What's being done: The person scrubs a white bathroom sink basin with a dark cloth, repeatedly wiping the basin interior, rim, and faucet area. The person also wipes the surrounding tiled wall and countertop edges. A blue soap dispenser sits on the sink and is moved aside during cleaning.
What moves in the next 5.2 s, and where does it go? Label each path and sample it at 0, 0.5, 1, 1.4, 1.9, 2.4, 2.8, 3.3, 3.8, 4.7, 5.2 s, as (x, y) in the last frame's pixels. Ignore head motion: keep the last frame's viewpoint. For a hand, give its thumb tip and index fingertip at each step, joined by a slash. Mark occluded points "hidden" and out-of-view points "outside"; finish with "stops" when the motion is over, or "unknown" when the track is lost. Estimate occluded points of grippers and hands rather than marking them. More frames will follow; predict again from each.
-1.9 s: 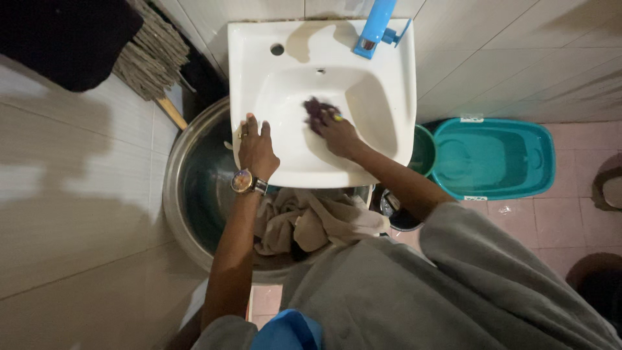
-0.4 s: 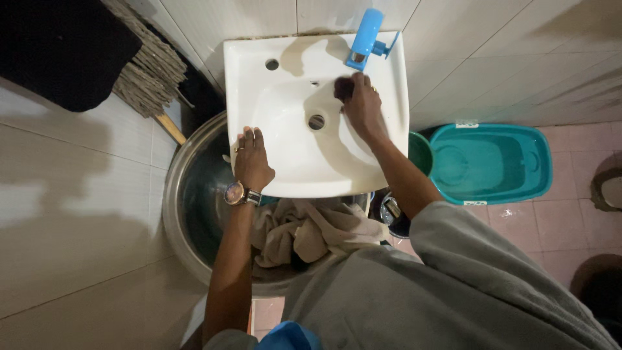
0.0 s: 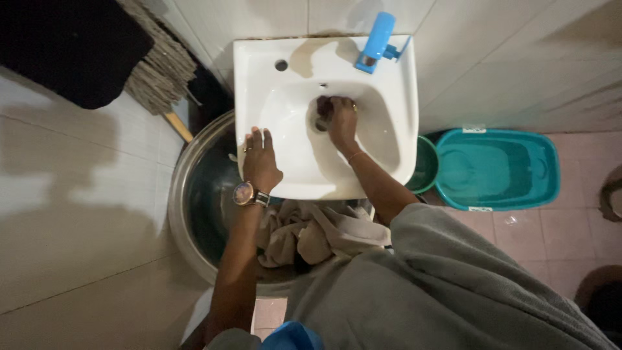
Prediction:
dark maroon scrubbing cloth: (327, 107) (281, 136) (292, 118) (292, 137) (307, 138) (337, 133) (296, 120) (339, 135) (379, 148) (339, 135) (342, 143)
left hand: (269, 167)/(264, 129) (269, 169)/(263, 132) (270, 169)/(263, 133) (270, 171)/(265, 133) (270, 167)/(265, 131) (272, 171)/(266, 132) (272, 170)/(267, 133) (273, 170)/(268, 135) (272, 171)/(268, 137) stops
right hand: (331, 111)/(331, 99) (282, 141)/(278, 131) (286, 143)/(284, 119) (297, 164)/(291, 144) (308, 166)/(305, 145) (337, 149)/(343, 147) (303, 142)/(298, 121) (343, 147)/(346, 137) (374, 148)/(388, 143) (336, 142)/(342, 140) (341, 153)/(340, 152)

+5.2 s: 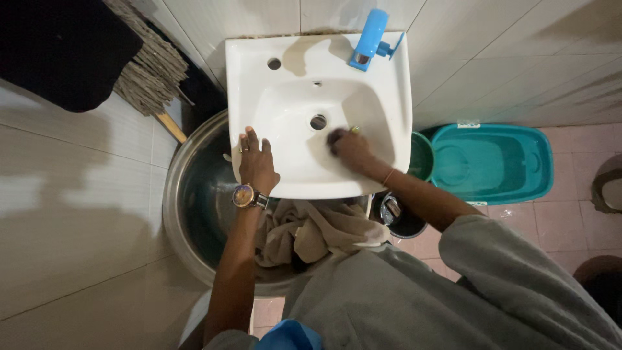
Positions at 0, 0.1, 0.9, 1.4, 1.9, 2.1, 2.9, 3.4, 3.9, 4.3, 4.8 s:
dark maroon scrubbing cloth: (336, 140) (347, 121) (280, 153) (357, 141) (330, 96) (343, 122) (265, 162) (291, 117) (293, 169) (269, 181) (314, 163)
left hand: (269, 174)/(262, 139) (268, 174)/(263, 140) (271, 175)/(263, 134) (266, 167)/(264, 136) (266, 165)/(265, 137) (266, 169)/(262, 140) (259, 148)/(253, 125) (253, 152)/(254, 127) (257, 146)/(259, 127) (253, 147)/(253, 129) (254, 148)/(253, 129)
right hand: (335, 150)/(334, 149) (348, 139)/(350, 136) (272, 180)/(269, 173) (361, 156)/(370, 154) (332, 109)/(332, 101) (352, 138)/(351, 129) (262, 179)/(252, 159) (292, 135)/(291, 111) (298, 179)/(288, 172) (278, 215)/(255, 187) (315, 179)/(310, 174)

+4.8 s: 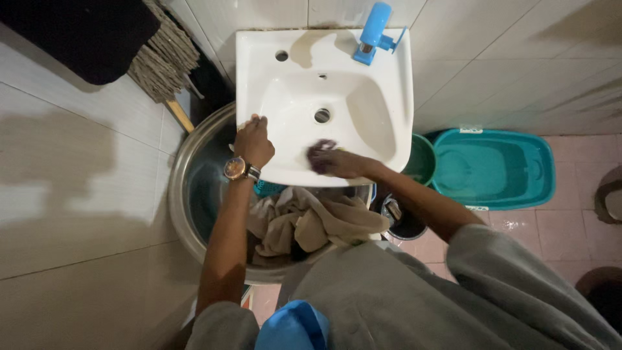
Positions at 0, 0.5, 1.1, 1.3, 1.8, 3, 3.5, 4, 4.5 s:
dark maroon scrubbing cloth: (320, 156) (304, 109) (310, 141) (311, 123) (314, 137) (323, 161) (405, 148) (402, 164) (411, 140)
left hand: (262, 137)/(262, 118) (264, 139)/(263, 118) (266, 139)/(265, 120) (268, 139)/(266, 122) (268, 140)/(266, 121) (270, 143)/(267, 124) (356, 181)/(358, 161) (363, 183)/(373, 168) (369, 188)/(375, 167)
right hand: (320, 171)/(316, 166) (296, 131)/(303, 107) (315, 140)/(315, 128) (305, 136)/(312, 130) (323, 151)/(312, 134) (318, 172)/(310, 162) (406, 164)/(405, 143) (400, 181)/(404, 162) (409, 151)/(412, 134)

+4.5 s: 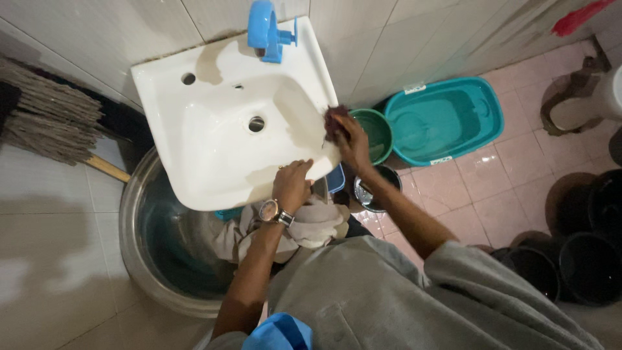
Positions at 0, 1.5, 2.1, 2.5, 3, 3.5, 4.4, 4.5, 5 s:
dark maroon scrubbing cloth: (335, 122) (318, 160) (227, 178) (214, 190) (247, 187) (193, 184) (288, 157) (269, 172) (306, 173)
left hand: (311, 182)/(310, 160) (297, 177)/(303, 160) (231, 201)/(224, 185) (213, 222)/(188, 205) (208, 219)/(182, 206) (195, 223)/(174, 212) (213, 205)/(199, 186) (215, 200)/(203, 182) (262, 185)/(260, 168)
right hand: (338, 134)/(334, 116) (327, 177)/(309, 161) (244, 201)/(220, 184) (233, 218)/(198, 196) (260, 211)/(230, 192) (206, 216)/(177, 185) (292, 166)/(284, 151) (267, 189)/(263, 178) (304, 204)/(293, 183)

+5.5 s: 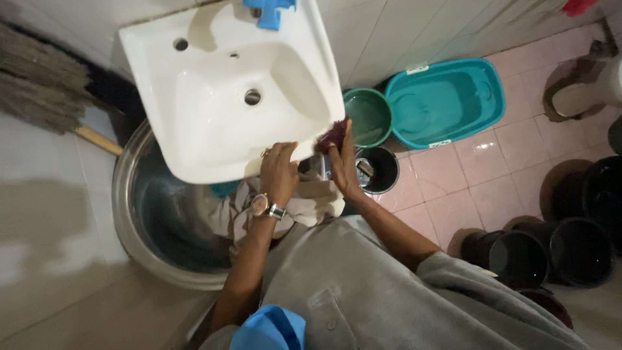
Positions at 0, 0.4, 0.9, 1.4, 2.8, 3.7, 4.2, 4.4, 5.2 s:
dark maroon scrubbing cloth: (332, 137) (330, 95) (306, 2) (335, 54) (323, 8) (333, 128) (323, 138) (280, 154) (180, 181)
left hand: (295, 162)/(295, 143) (298, 165)/(294, 146) (300, 159)/(293, 143) (301, 156)/(298, 140) (302, 159)/(298, 144) (306, 159)/(301, 140) (276, 179)/(274, 166) (260, 190)/(253, 180) (182, 185)/(180, 183)
right hand: (333, 144)/(350, 119) (333, 94)/(336, 79) outside (336, 48)/(318, 53) (326, 21)/(311, 28) (326, 141)/(341, 115) (322, 158)/(312, 136) (286, 180)/(267, 157) (220, 199)/(190, 180)

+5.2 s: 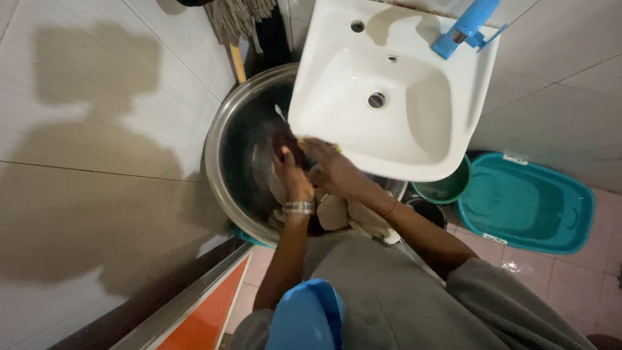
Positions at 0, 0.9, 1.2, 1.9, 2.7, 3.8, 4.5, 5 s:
dark maroon scrubbing cloth: (287, 144) (278, 106) (286, 81) (302, 10) outside (299, 7) (281, 64) (284, 78)
left hand: (285, 147)/(276, 143) (279, 102)/(280, 110) (293, 91)/(285, 67) (307, 25)/outside (308, 10)/outside (295, 0)/(297, 12) (278, 62)/(285, 73) (292, 87)/(280, 67)
right hand: (313, 180)/(303, 149) (328, 162)/(309, 135) stops

